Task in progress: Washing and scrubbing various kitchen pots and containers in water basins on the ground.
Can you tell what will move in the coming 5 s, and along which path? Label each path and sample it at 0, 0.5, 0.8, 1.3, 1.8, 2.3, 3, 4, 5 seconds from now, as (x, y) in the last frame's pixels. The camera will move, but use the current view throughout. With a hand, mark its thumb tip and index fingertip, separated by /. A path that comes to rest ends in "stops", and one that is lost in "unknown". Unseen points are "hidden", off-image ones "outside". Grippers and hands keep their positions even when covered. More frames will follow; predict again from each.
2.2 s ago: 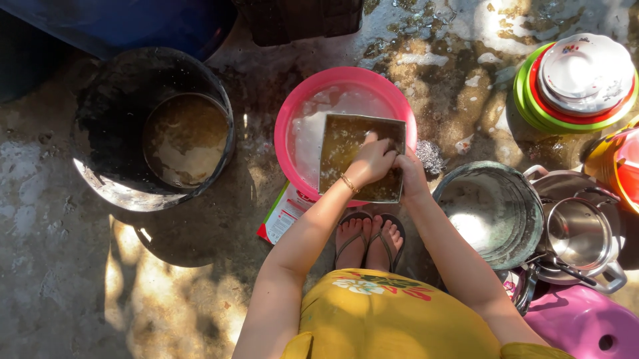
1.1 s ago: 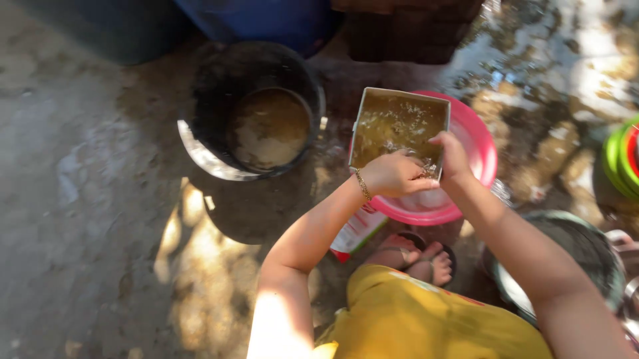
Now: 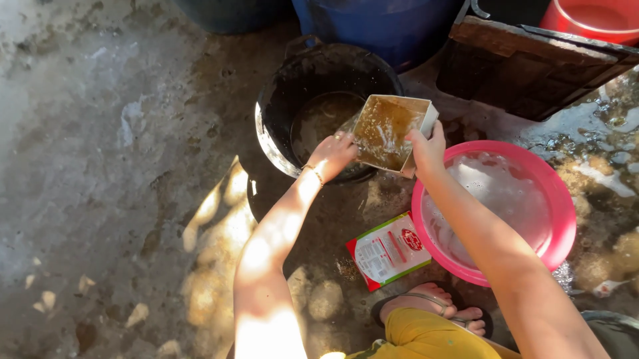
square metal tin: (393, 134) (389, 129) (366, 131) (337, 144) (364, 145) (374, 144) (370, 143) (363, 146) (368, 137)
left hand: (347, 158)/(351, 157) (340, 164)/(332, 155) (341, 170)/(340, 159) (342, 164)/(333, 151) (334, 163)/(325, 140) (348, 155)/(350, 149) (351, 162)/(355, 148) (362, 167)/(359, 161) (384, 160)/(375, 160)
right hand: (411, 134)/(419, 119) (402, 129)/(422, 115) (382, 135)/(398, 106) (366, 158)/(362, 119) (390, 158)/(397, 127) (400, 153)/(412, 126) (397, 154)/(409, 130) (391, 159)/(402, 133) (393, 161)/(405, 134)

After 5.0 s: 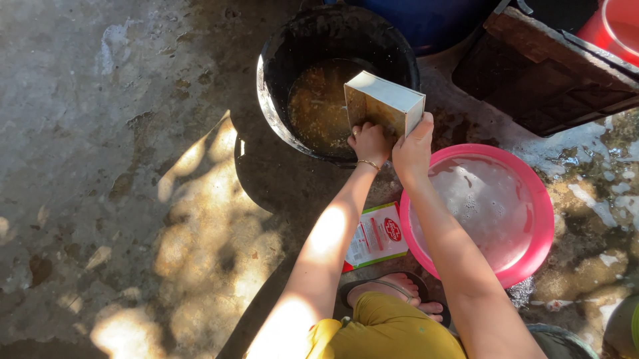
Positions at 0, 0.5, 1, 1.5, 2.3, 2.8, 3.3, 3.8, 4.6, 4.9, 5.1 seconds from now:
square metal tin: (384, 108) (383, 111) (379, 110) (383, 108) (384, 109) (387, 110) (384, 109) (417, 111) (502, 184) (517, 242) (507, 242)
left hand: (392, 136)/(383, 135) (358, 140)/(351, 140) (365, 139)/(366, 134) (386, 138)/(373, 139) (354, 144)/(355, 144) (377, 135)/(370, 130) (392, 141)/(388, 145) (332, 124)/(337, 121) (384, 150)/(385, 140) (434, 205)/(427, 191) (434, 220)/(424, 202)
right hand: (405, 138)/(425, 112) (404, 137)/(424, 111) (401, 136)/(421, 109) (401, 136)/(423, 110) (404, 136)/(427, 111) (407, 138)/(429, 115) (405, 140)/(427, 116) (433, 140)/(447, 130) (538, 211)/(546, 206) (534, 255)/(582, 244) (501, 252)/(538, 232)

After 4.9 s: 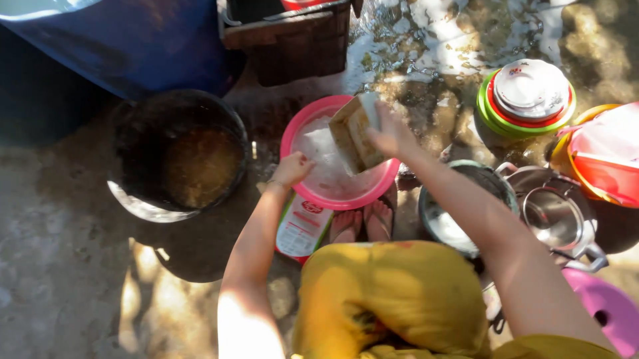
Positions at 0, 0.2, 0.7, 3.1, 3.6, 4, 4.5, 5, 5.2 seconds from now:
square metal tin: (357, 133) (361, 138) (345, 148) (298, 114) (286, 116) (285, 130) (318, 124) (313, 74) (318, 73)
steel wool scrubber: (406, 177) (406, 177) (406, 177) (406, 177) (406, 177) (406, 177) (406, 177) (393, 96) (354, 129)
left hand: (315, 163)/(305, 160) (340, 171)/(325, 168) (328, 159)/(328, 161) (285, 134)/(283, 131) (276, 142)/(281, 135) (273, 149)/(277, 143) (295, 127)/(292, 131) (296, 95)/(282, 84) (297, 94)/(282, 80)
right hand: (370, 129)/(379, 99) (366, 146)/(366, 116) (366, 141)/(375, 126) unknown

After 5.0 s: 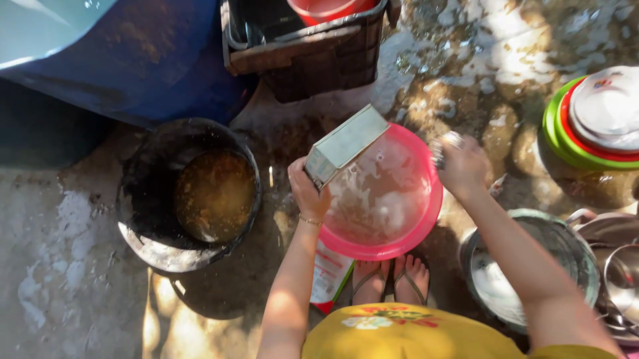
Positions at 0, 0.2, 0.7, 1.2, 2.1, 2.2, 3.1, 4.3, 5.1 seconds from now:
square metal tin: (345, 146) (353, 147) (344, 158) (376, 161) (380, 172) (379, 172) (377, 171) (389, 172) (365, 162)
steel wool scrubber: (441, 153) (390, 188) (399, 183) (362, 152) (361, 178) (374, 158) (354, 192) (372, 158) (362, 186)
left hand: (323, 171)/(307, 158) (325, 172)/(308, 155) (323, 164)/(319, 166) (343, 172)/(351, 171) (352, 172)/(353, 169) (350, 171)/(352, 168) (341, 166)/(350, 161) (372, 200)/(359, 178) (356, 194)/(340, 170)
right hand: (438, 173)/(446, 151) (383, 196)/(384, 173) (399, 184)/(382, 177) (369, 158)/(364, 147) (374, 184)/(361, 173) (381, 164)/(372, 155) (364, 199)/(350, 183) (374, 171)/(373, 152) (375, 188)/(365, 173)

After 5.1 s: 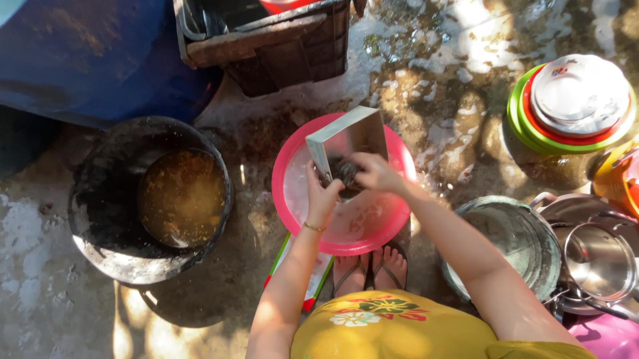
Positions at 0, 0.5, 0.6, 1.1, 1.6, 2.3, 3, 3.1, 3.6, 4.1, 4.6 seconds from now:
square metal tin: (347, 150) (343, 167) (345, 165) (355, 179) (361, 183) (355, 172) (353, 162) (347, 157) (331, 150) (329, 150) (343, 145)
steel wool scrubber: (345, 175) (355, 186) (352, 190) (360, 197) (381, 188) (366, 181) (341, 190) hidden hidden hidden hidden
left hand: (339, 182)/(322, 158) (320, 186)/(313, 173) (324, 190)/(316, 174) (345, 201)/(327, 174) (332, 182)/(324, 159) (357, 211)/(353, 205) (332, 168)/(333, 170) (329, 168)/(327, 167) (312, 169)/(312, 171) (305, 170)/(307, 170) (323, 162)/(314, 166)
right hand: (359, 175)/(348, 160) (362, 189)/(353, 175) (359, 198)/(350, 183) (351, 195)/(352, 188) (386, 164)/(371, 171) (365, 185)/(364, 169) (332, 199)/(332, 187) (340, 196)/(341, 182) (337, 183)/(333, 167) (342, 177)/(334, 165) (336, 187)/(331, 167)

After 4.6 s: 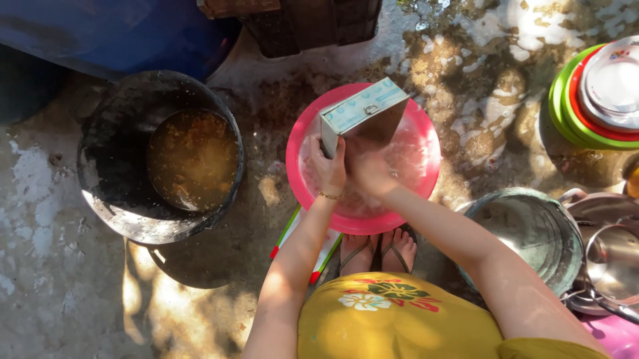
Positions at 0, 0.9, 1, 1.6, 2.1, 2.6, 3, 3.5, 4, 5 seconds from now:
square metal tin: (363, 121) (361, 115) (359, 116) (344, 117) (348, 114) (352, 114) (366, 118) (368, 128) (368, 116) (329, 102)
left hand: (341, 137)/(330, 140) (338, 139)/(327, 140) (336, 141)/(326, 142) (325, 141)/(320, 142) (328, 142)/(321, 146) (335, 144)/(320, 140) (350, 149)/(326, 138) (352, 151)/(324, 138) (360, 154)/(325, 130) (305, 133)/(313, 119)
right hand: (351, 165)/(347, 144) (342, 157)/(343, 138) (344, 151)/(347, 134) (349, 138)/(351, 125) (350, 134)/(358, 118) (341, 155)/(342, 134) (345, 168)/(347, 155) (347, 153)/(345, 142) (359, 153)/(359, 129) (363, 183)/(351, 168)

